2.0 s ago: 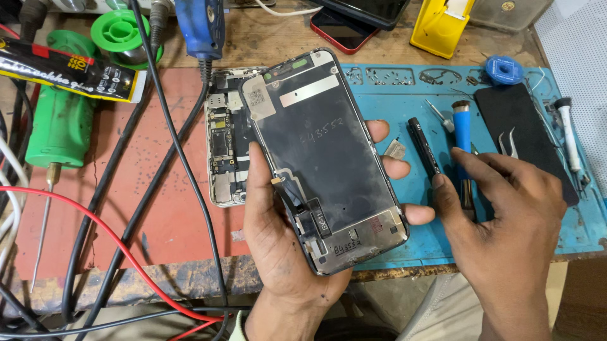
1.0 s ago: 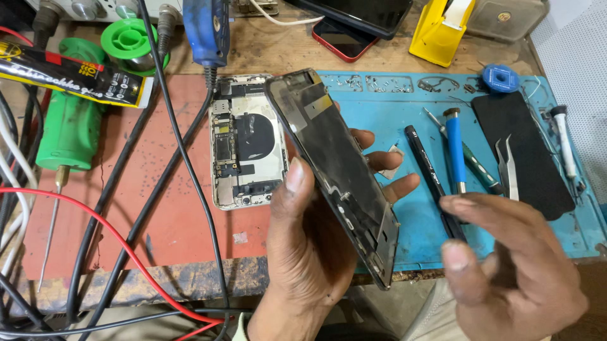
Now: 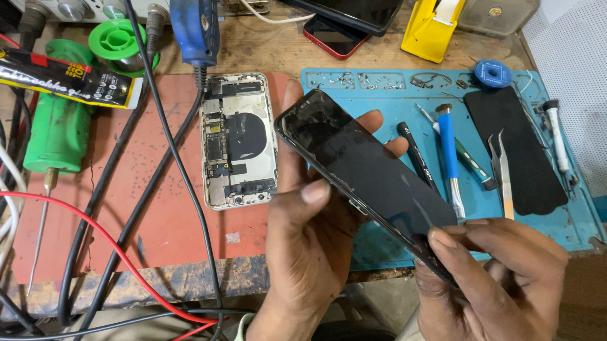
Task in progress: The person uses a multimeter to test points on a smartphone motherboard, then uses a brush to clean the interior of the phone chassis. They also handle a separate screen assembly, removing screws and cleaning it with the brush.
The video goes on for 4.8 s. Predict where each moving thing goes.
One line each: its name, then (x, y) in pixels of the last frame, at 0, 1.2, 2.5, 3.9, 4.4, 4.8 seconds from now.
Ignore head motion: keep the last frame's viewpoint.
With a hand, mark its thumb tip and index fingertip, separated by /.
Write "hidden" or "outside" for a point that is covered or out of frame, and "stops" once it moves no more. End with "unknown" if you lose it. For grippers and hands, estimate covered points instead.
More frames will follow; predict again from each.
phone screen assembly: (370, 180) (385, 148) (395, 179) (394, 183) (436, 189) (418, 180)
left hand: (337, 177)/(302, 91) (349, 186)/(336, 131) (399, 221)/(379, 188) (369, 216)/(358, 198) (403, 214)/(394, 166) (416, 201)/(328, 120)
right hand: (415, 258)/(435, 237) (392, 260)/(442, 161) (476, 236)/(429, 176) (467, 250)/(434, 184) (566, 251)/(465, 203) (543, 218)/(443, 183)

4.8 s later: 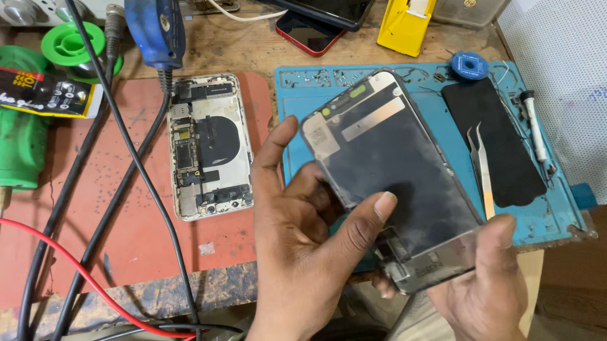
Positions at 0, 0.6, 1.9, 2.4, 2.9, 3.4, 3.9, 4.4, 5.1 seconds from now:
phone screen assembly: (394, 180) (328, 173) (299, 173) (308, 173) (307, 175) (308, 170) (310, 171) (311, 176) (309, 180)
green precision screwdriver: (429, 147) (431, 146) hidden (528, 137) (509, 147) (465, 123) (448, 133) (453, 143) (471, 166)
left hand: (387, 205)/(296, 123) (347, 186)/(300, 136) (316, 187)/(276, 141) (339, 194)/(277, 131) (337, 192)/(280, 138) (340, 181)/(289, 137) (347, 186)/(290, 139) (356, 196)/(297, 154) (347, 204)/(297, 157)
right hand: (518, 214)/(423, 180) (442, 178)/(460, 162) outside/(589, 104) (533, 151)/(492, 141) (512, 160)/(483, 158) (466, 134)/(456, 134) (459, 143)/(449, 152) (464, 152)/(464, 150) (468, 185)/(471, 184)

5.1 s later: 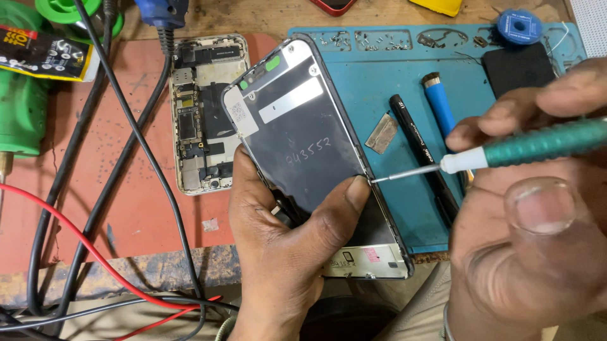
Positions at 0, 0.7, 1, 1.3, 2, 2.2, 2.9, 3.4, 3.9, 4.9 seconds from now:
phone screen assembly: (316, 159) (327, 174) (327, 174) (327, 173) (326, 175) (325, 175) (316, 173) (290, 152) (293, 158) (315, 169)
green precision screwdriver: (522, 150) (535, 220) (534, 220) (535, 216) (532, 208) (531, 199) (543, 209) hidden hidden (454, 172)
left hand: (357, 188)/(304, 132) (357, 213)/(322, 119) (356, 211)/(324, 118) (357, 212)/(325, 118) (357, 211)/(328, 120) (353, 211)/(324, 122) (336, 201)/(317, 115) (185, 161)/(267, 107) (187, 159)/(275, 102) (239, 158)/(286, 133)
right hand: (506, 172)/(510, 172) (499, 207)/(506, 206) (498, 206)/(505, 202) (496, 211)/(503, 207) (492, 212)/(500, 205) (491, 216)/(502, 209) (483, 243)/(498, 231) (494, 272)/(506, 253) (520, 292)/(529, 265) (390, 204)/(431, 197)

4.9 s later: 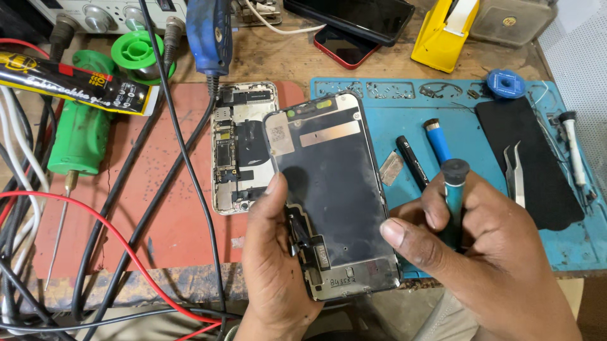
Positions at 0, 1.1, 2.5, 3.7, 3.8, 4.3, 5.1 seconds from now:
phone screen assembly: (334, 197) (381, 285) (332, 219) (329, 220) (330, 220) (329, 223) (334, 219)
green precision screwdriver: (453, 204) (485, 252) (473, 163) stops
blue-handled brush: (440, 147) (440, 147) (498, 144) (449, 237) (460, 214) (515, 202) (467, 246)
left hand: (271, 185)/(310, 166) (276, 290)/(211, 227) (382, 259)/(349, 226) (371, 265)/(350, 236) (370, 265)/(349, 235) (376, 271)/(355, 244) (354, 226)/(340, 218)
right hand: (399, 231)/(435, 226) (425, 274)/(457, 269) (489, 178)/(518, 131) (406, 239)/(402, 218) (430, 227)/(414, 218) (512, 221)/(507, 184) (426, 228)/(444, 209)

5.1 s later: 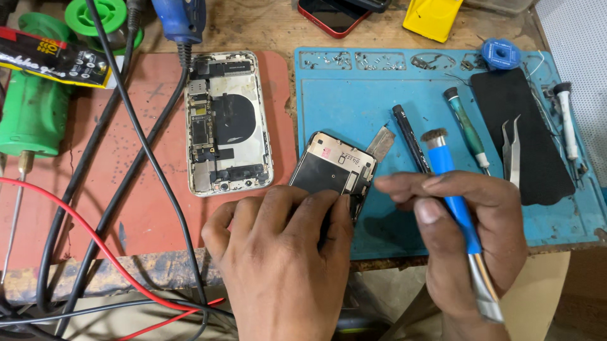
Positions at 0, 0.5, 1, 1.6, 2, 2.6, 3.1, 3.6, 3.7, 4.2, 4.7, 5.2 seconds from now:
blue-handled brush: (462, 220) (434, 215) (425, 216) (419, 221) (418, 226) (495, 230) (478, 227) (480, 248) (483, 236) (481, 250) (487, 248) (482, 246)
left hand: (341, 204)/(327, 196) (364, 233)/(349, 209) (362, 259)/(365, 219) (360, 255)/(363, 220) (365, 262)/(364, 215) (368, 248)/(369, 213) (368, 238)/(364, 210) (371, 240)/(365, 212) (365, 239)/(363, 207) (362, 259)/(366, 212) stops
right hand: (416, 204)/(435, 184) (380, 211)/(421, 187) (395, 226)/(419, 191) (400, 230)/(416, 200) (413, 233)/(414, 205) (428, 216)/(430, 189) (407, 216)/(416, 203) (401, 224)/(410, 203) (402, 226)/(413, 203) (408, 232)/(412, 211) (401, 237)/(406, 217) (409, 228)/(417, 206)

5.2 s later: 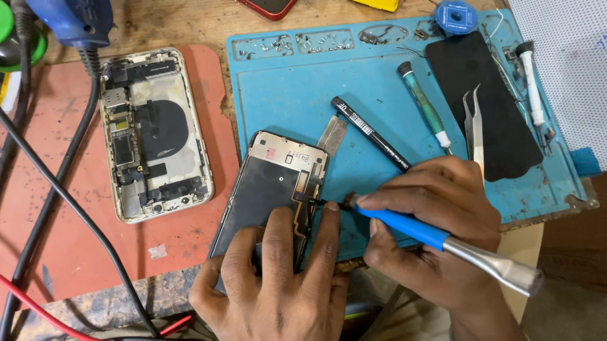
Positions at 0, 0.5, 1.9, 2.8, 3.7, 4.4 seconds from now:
phone screen assembly: (267, 208) (267, 209) (268, 209) (267, 210) (267, 211) (266, 230)
blue-handled brush: (439, 240) (442, 245) (442, 246) (442, 235) (484, 222) (427, 136)
left hand: (325, 261)/(321, 211) (327, 262)/(318, 211) (325, 264)/(320, 210) (329, 264)/(322, 212) (330, 269)/(324, 209) (298, 275)/(221, 215)
right hand: (367, 225)/(372, 200) (363, 241)/(364, 216) (357, 250)/(363, 217) (369, 221)/(374, 197) (412, 208)/(401, 187) (406, 194)/(422, 160)

